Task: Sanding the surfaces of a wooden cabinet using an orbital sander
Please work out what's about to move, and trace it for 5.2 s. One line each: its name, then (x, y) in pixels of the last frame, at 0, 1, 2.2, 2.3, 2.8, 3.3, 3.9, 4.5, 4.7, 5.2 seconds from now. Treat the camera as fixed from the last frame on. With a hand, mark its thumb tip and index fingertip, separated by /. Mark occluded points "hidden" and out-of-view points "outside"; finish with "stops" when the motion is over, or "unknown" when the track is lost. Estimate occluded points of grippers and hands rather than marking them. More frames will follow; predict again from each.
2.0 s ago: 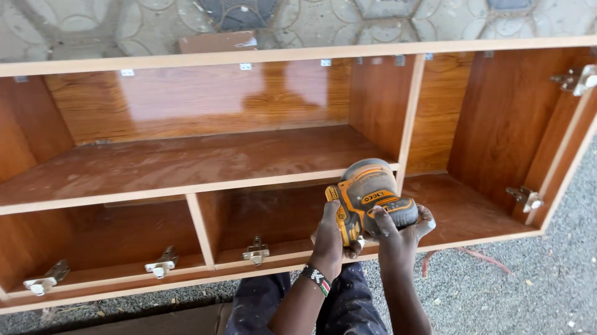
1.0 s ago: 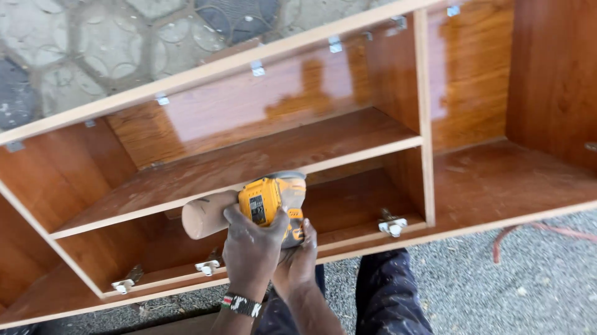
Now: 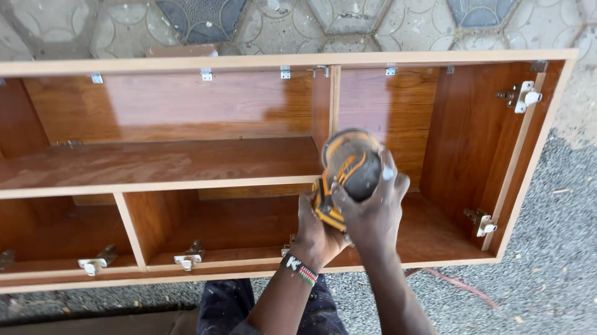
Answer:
orange and black orbital sander: (349, 172) (335, 145) (341, 102) (343, 102) (340, 150) (355, 150) (339, 185) (343, 152) (326, 188) (335, 102)
left hand: (320, 194)/(345, 198) (297, 174)/(287, 166) (293, 155)/(287, 162) (294, 155)/(287, 162) (295, 155)/(286, 162) (295, 154)/(287, 161) (292, 152)/(285, 160) (293, 153)/(284, 160) (290, 157)/(288, 160) (286, 148)/(282, 154)
right hand: (336, 189)/(385, 151) (332, 167)/(354, 108) (337, 118)/(367, 54) (338, 117)/(369, 54) (341, 176)/(359, 119) (355, 170)/(385, 121) (334, 217)/(350, 173) (341, 178)/(365, 131) (317, 218)/(334, 176) (328, 136)/(325, 74)

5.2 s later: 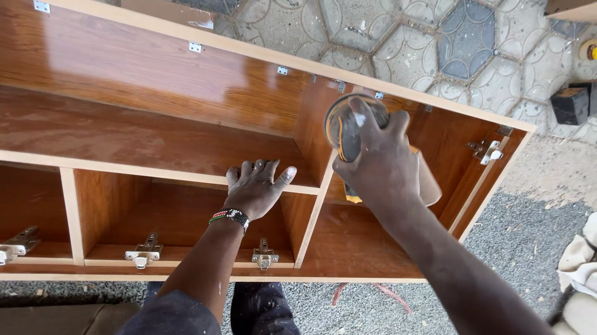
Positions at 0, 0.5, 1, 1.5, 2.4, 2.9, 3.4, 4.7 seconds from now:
orange and black orbital sander: (359, 133) (341, 167) (334, 137) (347, 179) (340, 244) (363, 152) (340, 200) (335, 214)
left hand: (293, 163)/(277, 163) (281, 174)/(273, 153) (278, 183)/(273, 153) (288, 182)/(278, 165) (284, 184)/(287, 175) (291, 179)/(283, 168) (347, 225)/(338, 192) (349, 245)/(331, 207)
right hand: (344, 163)/(357, 103) (313, 203)/(295, 159) (316, 165)/(306, 128) (340, 196)/(384, 156) (349, 251)/(370, 231) (349, 165)/(398, 126) (332, 227)/(348, 196) (345, 247)/(343, 214)

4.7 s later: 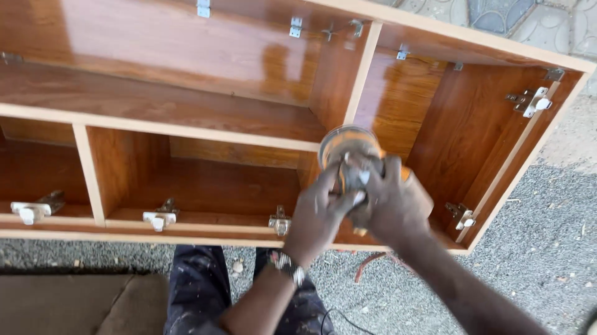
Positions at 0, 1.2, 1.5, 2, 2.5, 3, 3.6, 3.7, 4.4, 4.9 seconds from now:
orange and black orbital sander: (353, 166) (331, 232) (331, 228) (335, 229) (331, 194) (334, 209) (342, 204) (346, 187) (324, 213) (361, 150)
left hand: (368, 193)/(348, 158) (332, 257)/(321, 230) (343, 264)/(325, 242) (344, 267)/(336, 241) (341, 225)/(336, 195) (341, 246)/(336, 214) (350, 245)/(341, 214) (353, 223)/(350, 200) (340, 245)/(325, 222) (382, 174)/(369, 154)
right hand: (365, 203)/(362, 167) (346, 255)/(336, 214) (354, 248)/(332, 218) (358, 257)/(331, 228) (361, 210)/(332, 171) (358, 226)/(344, 189) (373, 223)/(370, 186) (379, 204)/(360, 165) (349, 242)/(324, 205) (395, 168)/(370, 118)

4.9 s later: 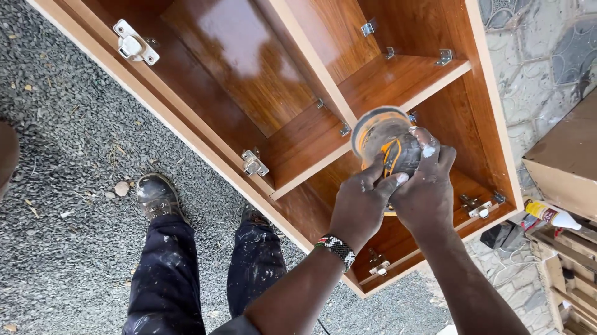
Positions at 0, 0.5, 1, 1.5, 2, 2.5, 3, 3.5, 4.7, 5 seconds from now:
orange and black orbital sander: (388, 147) (317, 203) (403, 136) (325, 187) (303, 178) (346, 171) (337, 190) (368, 173) (309, 195) (341, 178)
left hand: (402, 175)/(385, 157) (315, 243)/(321, 223) (419, 162)/(403, 144) (326, 223)/(329, 204) (297, 178)/(309, 196) (347, 200)/(343, 188) (344, 207)/(347, 208) (411, 199)/(391, 188) (290, 234)/(296, 214) (335, 208)/(343, 207)
right hand: (402, 181)/(418, 127) (314, 248)/(307, 203) (409, 160)/(434, 115) (328, 225)/(321, 180) (293, 187)/(287, 145) (352, 202)/(370, 183) (335, 239)/(355, 204) (363, 214)/(382, 200) (293, 235)/(282, 198) (324, 219)/(328, 174)

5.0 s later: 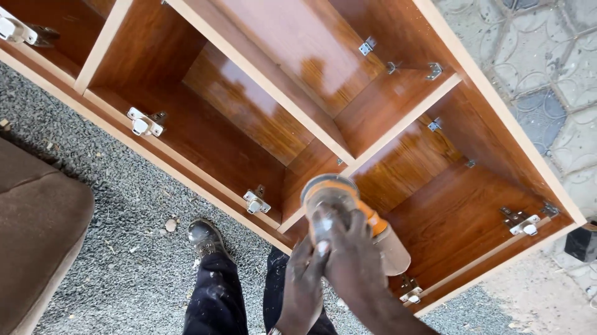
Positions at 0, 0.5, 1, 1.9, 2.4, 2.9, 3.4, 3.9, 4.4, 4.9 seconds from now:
orange and black orbital sander: (334, 209) (430, 124) (389, 172) (310, 295) (285, 279) (366, 325) outside outside outside outside
left hand: (324, 243)/(337, 239) (456, 134)/(429, 153) (394, 196)/(397, 197) (313, 313)/(317, 299) (278, 299)/(286, 280) outside/(365, 321) outside outside outside outside
right hand: (324, 251)/(324, 205) (450, 134)/(464, 105) (390, 195)/(396, 155) (307, 306)/(332, 288) (275, 287)/(303, 280) outside/(386, 334) outside outside outside outside

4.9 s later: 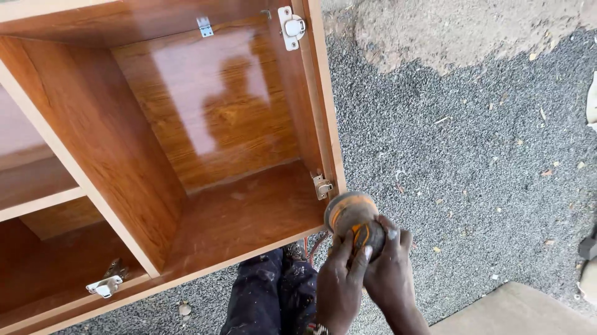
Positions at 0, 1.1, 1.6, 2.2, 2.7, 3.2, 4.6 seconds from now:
orange and black orbital sander: (355, 225) (341, 189) (319, 89) outside (353, 39) outside (355, 97)
left hand: (365, 248)/(355, 230) (340, 218)/(336, 198) (304, 117)/(325, 113) outside (373, 69)/(386, 44) (373, 11)/outside (381, 143)/(385, 116)
right hand: (360, 246)/(379, 220) (350, 228)/(355, 189) (316, 128)/(303, 87) outside (379, 71)/(340, 31) (373, 21)/outside (395, 137)/(340, 125)

